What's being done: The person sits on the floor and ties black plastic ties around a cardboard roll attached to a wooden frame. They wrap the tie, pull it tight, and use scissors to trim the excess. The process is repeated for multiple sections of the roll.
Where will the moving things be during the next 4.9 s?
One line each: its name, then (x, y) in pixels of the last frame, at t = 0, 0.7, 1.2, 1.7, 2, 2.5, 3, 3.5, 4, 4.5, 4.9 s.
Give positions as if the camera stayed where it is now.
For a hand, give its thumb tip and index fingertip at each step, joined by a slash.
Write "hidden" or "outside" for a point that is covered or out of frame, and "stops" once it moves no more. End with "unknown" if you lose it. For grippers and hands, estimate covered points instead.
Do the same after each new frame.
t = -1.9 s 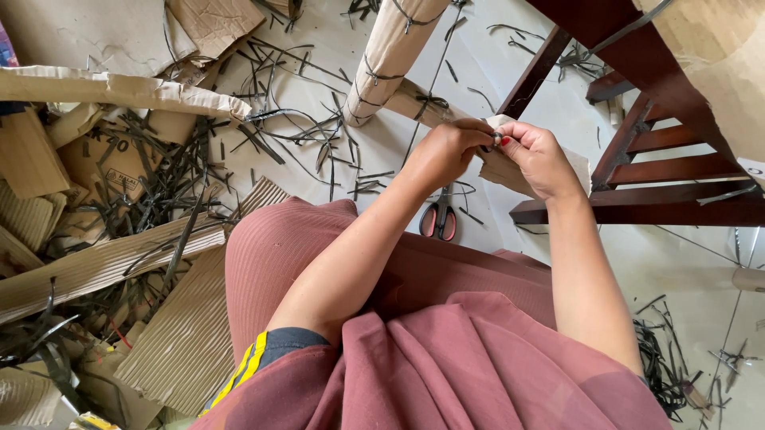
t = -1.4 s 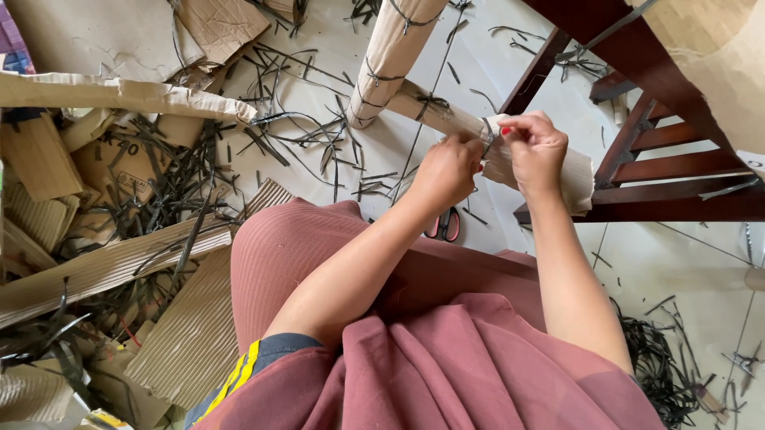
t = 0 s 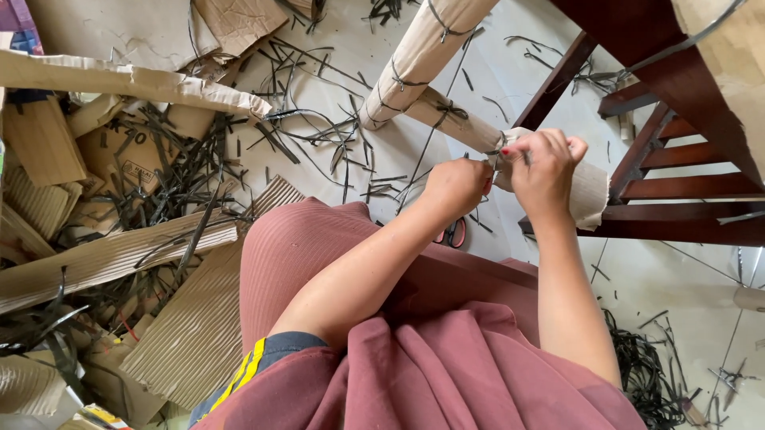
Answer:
black plastic tie: (497, 155) (504, 146) (516, 143) (513, 144) (514, 135) (507, 140) (508, 131) (501, 143) stops
left hand: (475, 186)/(480, 188) (487, 179)/(495, 187) (504, 156)/(512, 145) (498, 139)/(505, 144) (502, 142)/(502, 137) (500, 131)/(505, 125) (498, 146)/(506, 101) (486, 143)/(519, 84) (491, 139)/(505, 112) (495, 148)/(496, 145) (486, 141)/(481, 141)
right hand: (500, 143)/(515, 149) (500, 123)/(509, 127) (514, 131)/(517, 139) (514, 144)/(512, 152) (511, 125)/(512, 128) (503, 146)/(512, 139) (510, 141)/(506, 138) (504, 142)/(505, 142) (505, 147)/(498, 144) (501, 146)/(495, 144) (506, 138)/(506, 137)

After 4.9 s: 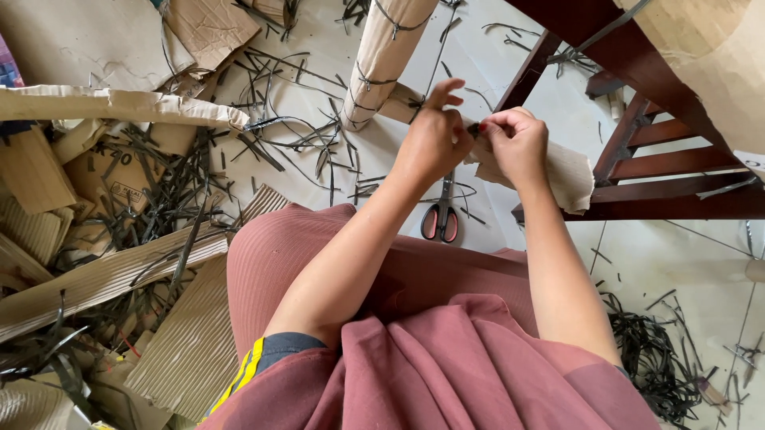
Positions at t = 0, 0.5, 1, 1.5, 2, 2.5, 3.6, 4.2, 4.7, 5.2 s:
red and black scissors: (442, 210) (442, 210) (442, 210) (442, 210) (442, 210) (434, 213) (515, 239) (472, 189) (468, 205) (462, 228)
black plastic tie: hidden hidden hidden hidden hidden hidden hidden hidden (449, 137) (464, 174)
left hand: (461, 130)/(457, 131) (482, 144)/(471, 136) (467, 136)/(468, 136) (463, 151)/(463, 151) (465, 148)/(461, 147) (460, 168)/(463, 147) (459, 130)/(462, 127) (455, 129)/(456, 130) (446, 135)/(445, 136) (456, 191)/(481, 176)
right hand: (484, 126)/(483, 124) (484, 128)/(484, 125) (480, 129)/(481, 128) (488, 115)/(492, 117) (495, 130)/(495, 134) (437, 208)/(440, 212) (504, 256)/(505, 253) (503, 193)/(455, 223) (474, 217)/(467, 246) (465, 243)/(471, 247)

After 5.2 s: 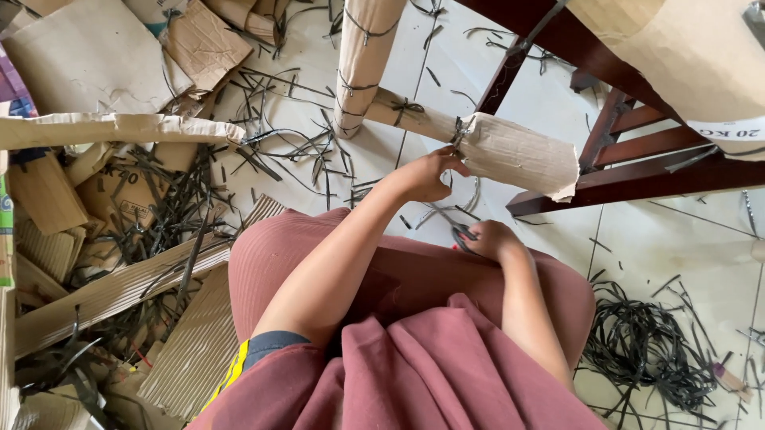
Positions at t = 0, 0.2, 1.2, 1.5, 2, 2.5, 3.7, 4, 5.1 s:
red and black scissors: (457, 228) (425, 222) (427, 209) stops
black plastic tie: (452, 174) (451, 181) (465, 178) (451, 178) (486, 185) (489, 163) (494, 169) (503, 157) (471, 181)
left hand: (445, 191)/(468, 175) (450, 180)/(458, 168) (459, 158)/(458, 149) (463, 150)/(456, 143) (491, 180)/(486, 166) (473, 206)/(468, 195) (479, 189)/(474, 175) (482, 190)/(483, 190) (471, 192)/(471, 194)
right hand: (460, 242)/(467, 245) (438, 246)/(445, 239) (484, 195)/(464, 202) (450, 219)/(447, 226) (481, 183)/(478, 185) (500, 137)/(513, 140) (490, 157)/(522, 147) (486, 162)/(502, 149) (455, 171)/(497, 147)

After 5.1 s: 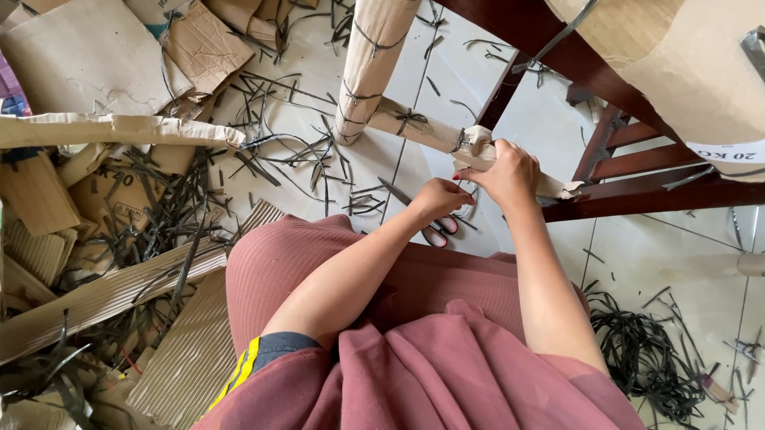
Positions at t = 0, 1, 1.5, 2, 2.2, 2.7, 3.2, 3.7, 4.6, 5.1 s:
black plastic tie: (469, 189) (475, 188) (484, 181) (497, 175) (493, 178) (493, 178) (486, 186) (499, 161) (499, 161) (497, 169)
left hand: (468, 199)/(468, 201) (469, 201)/(466, 190) (484, 192)/(483, 191) (483, 207)/(484, 204) (482, 201)/(484, 200) (481, 199)/(484, 202) (473, 223)/(462, 202) (485, 205)/(473, 178) (497, 196)/(487, 186) (475, 198)/(479, 203)
right hand: (454, 178)/(495, 156) (480, 186)/(491, 172) (477, 184)/(495, 167) (485, 174)/(522, 135) (483, 175)/(507, 162) (492, 166)/(510, 153) (481, 169)/(502, 145) (471, 170)/(494, 163) (463, 175)/(494, 173) (473, 181)/(502, 150)

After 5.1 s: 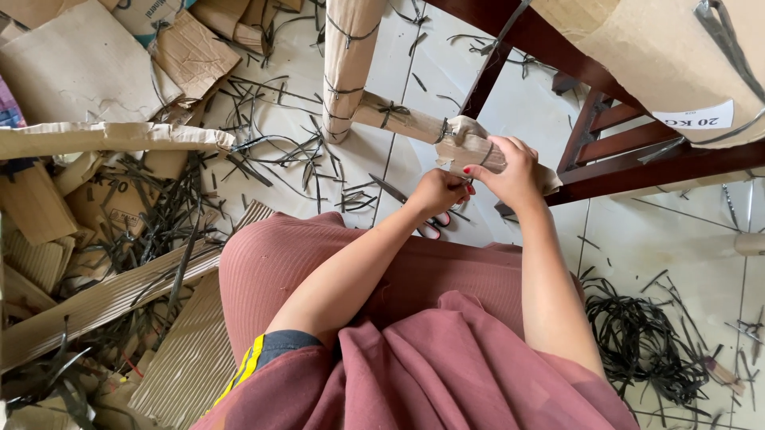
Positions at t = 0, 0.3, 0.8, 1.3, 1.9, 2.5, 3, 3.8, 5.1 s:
black plastic tie: (485, 158) (475, 174) (469, 171) (478, 161) (482, 161) (479, 160) (491, 154) stops
left hand: (466, 189)/(470, 193) (455, 196)/(461, 205) (450, 192)/(454, 198) (458, 162)/(463, 160) (474, 154)/(477, 154) (475, 152)/(476, 149) (477, 159)/(481, 150) (479, 171)/(480, 131) (482, 174)/(486, 145)
right hand: (462, 170)/(488, 138) (470, 173)/(482, 159) (461, 157)/(483, 157) (478, 164)/(485, 162) (486, 161)/(489, 162) (481, 160)/(484, 149) (489, 163)/(488, 166) (492, 148)/(501, 154) (485, 160)/(485, 163)

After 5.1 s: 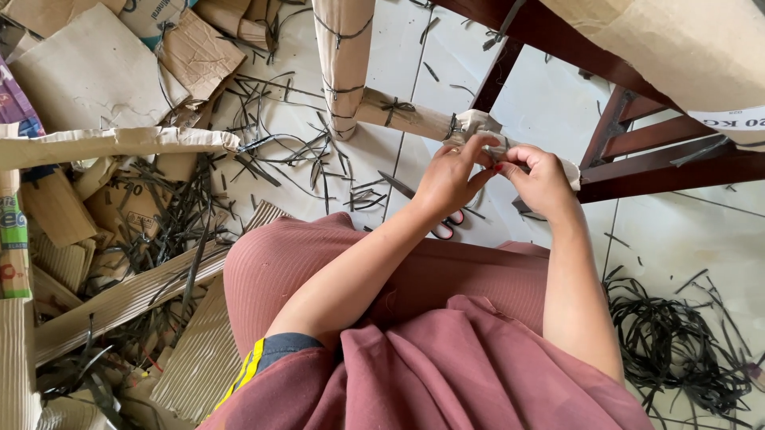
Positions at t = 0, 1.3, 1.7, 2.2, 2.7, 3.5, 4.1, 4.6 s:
left hand: (491, 176)/(495, 145) (480, 153)/(469, 128) (476, 141)/(465, 130) (490, 162)/(496, 155) (484, 150)/(490, 145) (503, 175)/(504, 171) (485, 175)/(476, 175) (487, 173)/(492, 159)
right hand: (495, 160)/(495, 163) (507, 164)/(502, 161) (503, 164)/(504, 169) (478, 164)/(480, 163) (498, 156)/(493, 159) (506, 163)/(500, 163) (513, 119)/(511, 129) (525, 122)/(513, 117)

